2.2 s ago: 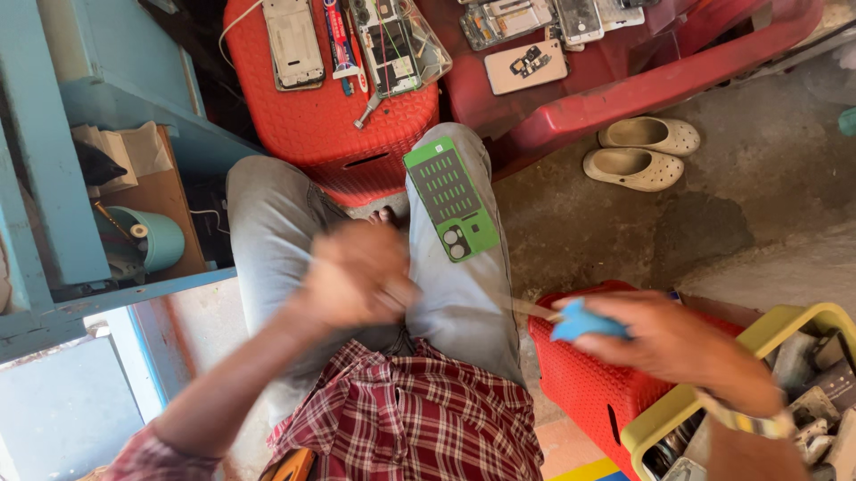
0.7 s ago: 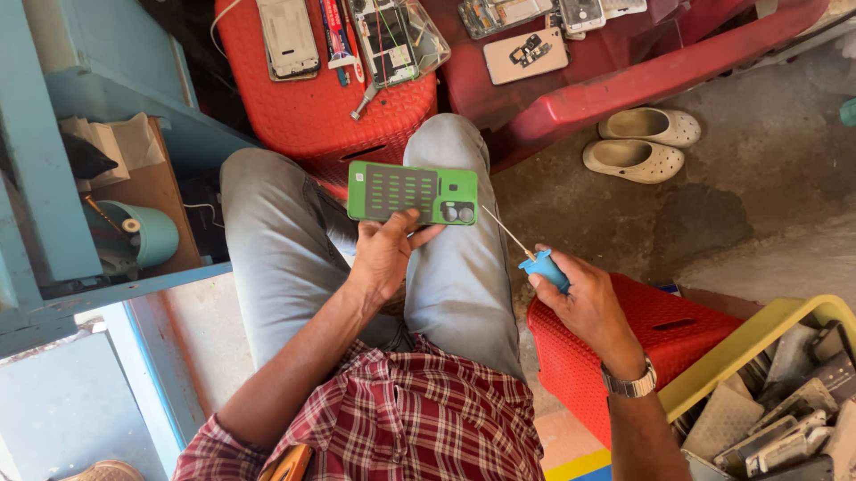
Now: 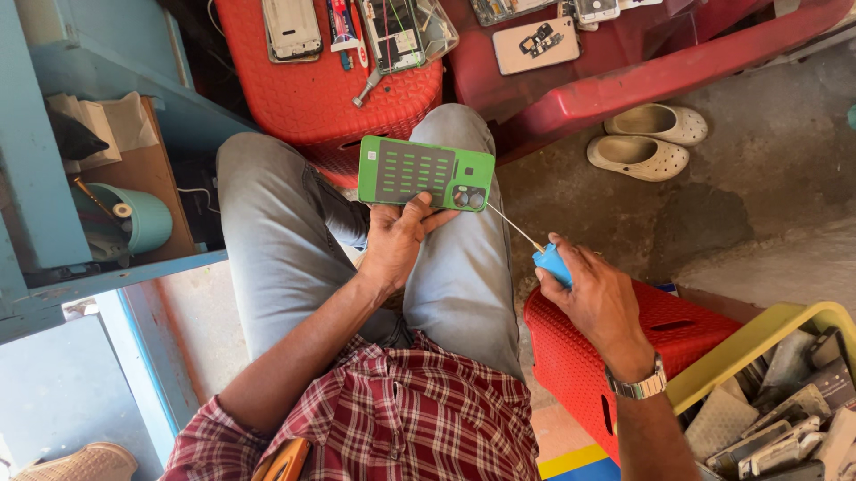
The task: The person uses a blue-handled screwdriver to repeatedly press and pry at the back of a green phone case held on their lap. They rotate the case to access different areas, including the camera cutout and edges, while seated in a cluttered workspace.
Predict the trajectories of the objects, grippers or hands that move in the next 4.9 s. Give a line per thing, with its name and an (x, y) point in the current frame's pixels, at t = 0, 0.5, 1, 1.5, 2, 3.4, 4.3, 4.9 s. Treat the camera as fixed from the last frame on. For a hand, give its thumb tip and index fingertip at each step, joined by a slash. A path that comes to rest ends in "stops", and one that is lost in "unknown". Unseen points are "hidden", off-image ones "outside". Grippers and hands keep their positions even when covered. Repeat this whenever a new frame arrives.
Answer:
green phone case: (427, 174) (426, 173) (425, 173) (424, 173) (423, 174) (422, 175) (438, 185) (455, 198)
left hand: (423, 197)/(431, 191) (422, 195)/(430, 191) (422, 194)/(430, 188) (422, 194)/(428, 186) (420, 194)/(429, 193) (420, 195)/(431, 192) (432, 203)/(420, 188) (444, 202)/(417, 201)

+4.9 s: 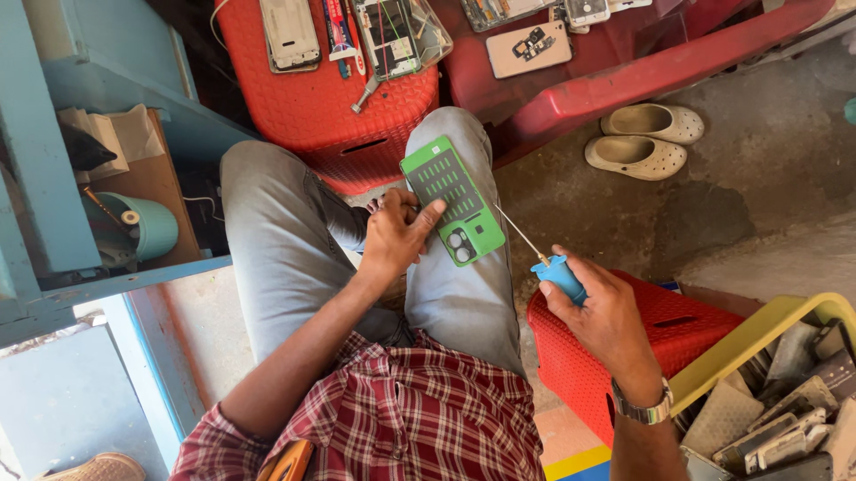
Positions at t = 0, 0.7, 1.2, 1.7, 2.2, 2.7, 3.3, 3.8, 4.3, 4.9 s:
green phone case: (453, 200) (453, 202) (453, 202) (453, 202) (452, 206) (433, 229) stops
blue-handled screwdriver: (555, 273) (536, 318) (577, 312) (571, 290) (576, 283) (560, 260) stops
left hand: (443, 205)/(417, 204) (439, 302)/(448, 285) (379, 250)/(366, 249) (417, 243)/(409, 212) (471, 207)/(464, 182) (465, 202)/(470, 201) stops
right hand: (544, 284)/(557, 248) (537, 346)/(533, 292) (574, 335)/(573, 290) (569, 310)/(567, 270) (573, 299)/(572, 264) (552, 273)/(565, 236) (547, 268)/(562, 231) (547, 268)/(561, 231) (544, 274)/(559, 237) (545, 275)/(560, 236)

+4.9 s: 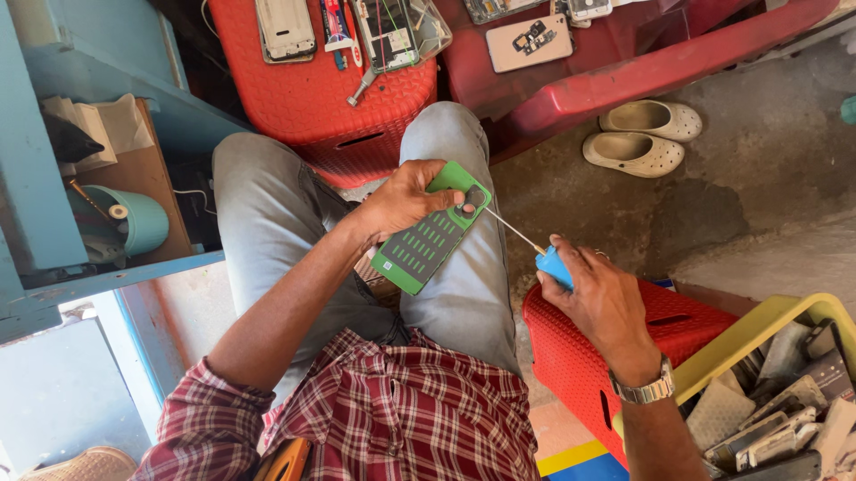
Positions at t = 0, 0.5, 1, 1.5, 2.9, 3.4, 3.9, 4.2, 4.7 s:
green phone case: (431, 227) (431, 227) (432, 227) (432, 227) (438, 227) (438, 226) (449, 228) (456, 229) (465, 229)
left hand: (465, 199)/(468, 201) (465, 199)/(468, 199) (466, 200)/(468, 200) (466, 197)/(469, 199) (466, 197)/(470, 196) (465, 195)/(469, 195) (474, 200)/(463, 146) (474, 200)/(465, 161) (484, 206)/(470, 153)

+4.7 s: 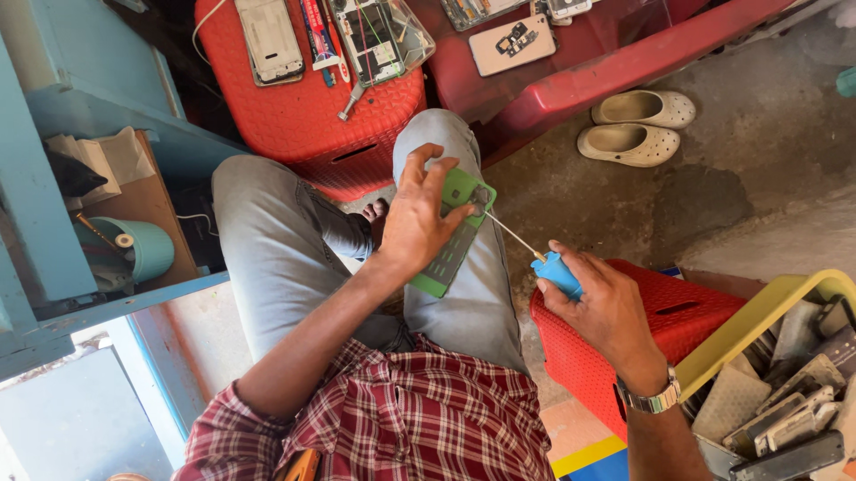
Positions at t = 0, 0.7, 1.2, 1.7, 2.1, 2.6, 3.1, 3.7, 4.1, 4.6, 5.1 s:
green phone case: (451, 234) (444, 229) (444, 229) (444, 229) (444, 229) (421, 237) stops
blue-handled screwdriver: (554, 270) (550, 282) (543, 301) (579, 292) (572, 264) (541, 246) (530, 244) stops
left hand: (471, 210)/(453, 159) (461, 261)/(479, 235) (440, 262)/(448, 258) (330, 222)/(326, 218) (426, 224)/(393, 199) (432, 238)/(428, 182) stops
right hand: (543, 284)/(556, 243) (545, 303)/(550, 255) (541, 326)/(539, 277) (574, 314)/(575, 275) (566, 283)/(571, 241) (534, 257)/(543, 222) (523, 256)/(535, 221) stops

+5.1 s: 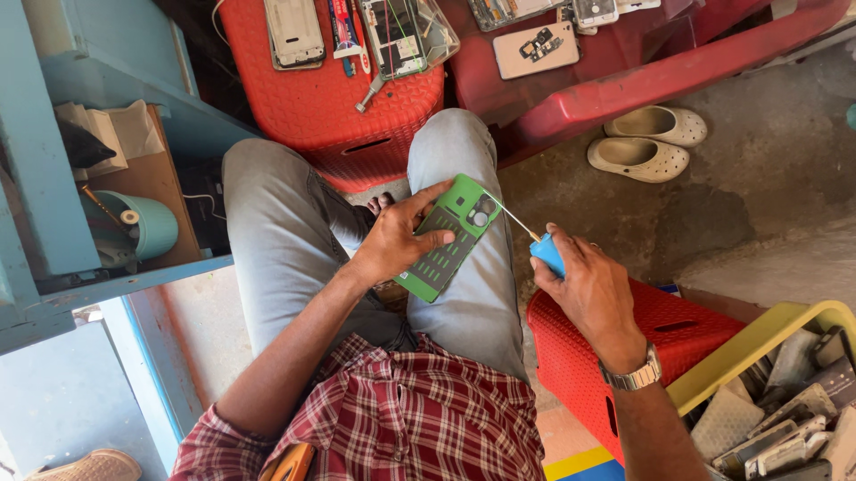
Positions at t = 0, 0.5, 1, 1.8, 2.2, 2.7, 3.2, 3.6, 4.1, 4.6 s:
green phone case: (448, 238) (448, 238) (442, 239) (420, 214) (422, 214) (422, 214) (431, 217) (458, 226) stops
blue-handled screwdriver: (546, 250) (546, 248) (552, 248) (552, 259) (553, 261) (554, 258) (577, 250) (549, 278) (548, 290) (577, 287)
left hand: (453, 238)/(450, 181) (452, 238)/(449, 180) (448, 239)/(455, 185) (427, 213)/(464, 186) (428, 213)/(465, 186) (429, 214)/(464, 185) (438, 217)/(463, 172) (465, 229)/(449, 180) (467, 248)/(482, 229) (437, 210)/(438, 203)
right hand: (536, 261)/(553, 226) (537, 261)/(554, 223) (543, 260)/(558, 223) (547, 275)/(553, 234) (547, 277)/(552, 235) (547, 270)/(552, 230) (567, 265)/(582, 223) (541, 290)/(550, 257) (538, 311)/(546, 268) (568, 304)/(572, 265)

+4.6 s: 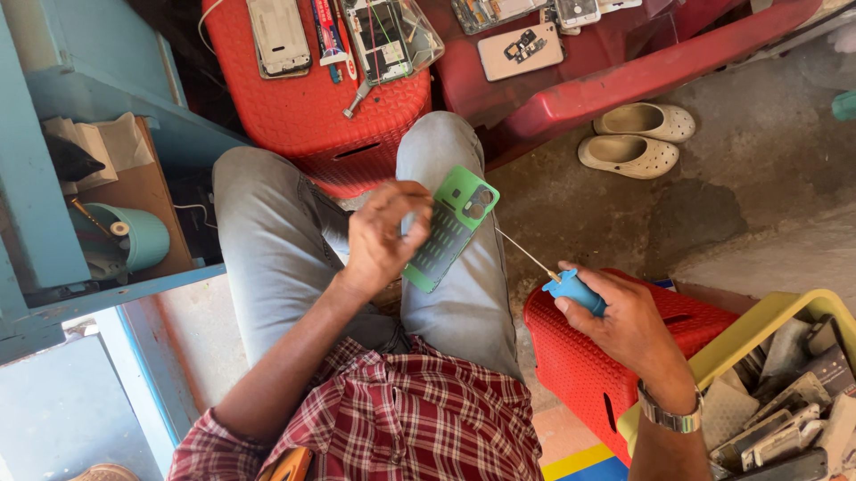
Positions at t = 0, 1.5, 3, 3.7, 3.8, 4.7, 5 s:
blue-handled screwdriver: (568, 286) (552, 242) (552, 247) stops
left hand: (428, 212)/(428, 205) (440, 215)/(446, 200) stops
right hand: (560, 303)/(564, 264) (544, 257)/(553, 217) (545, 261)/(553, 221) (545, 261)/(554, 218) (545, 262)/(553, 220) (544, 266)/(550, 226) (544, 268)/(549, 226)

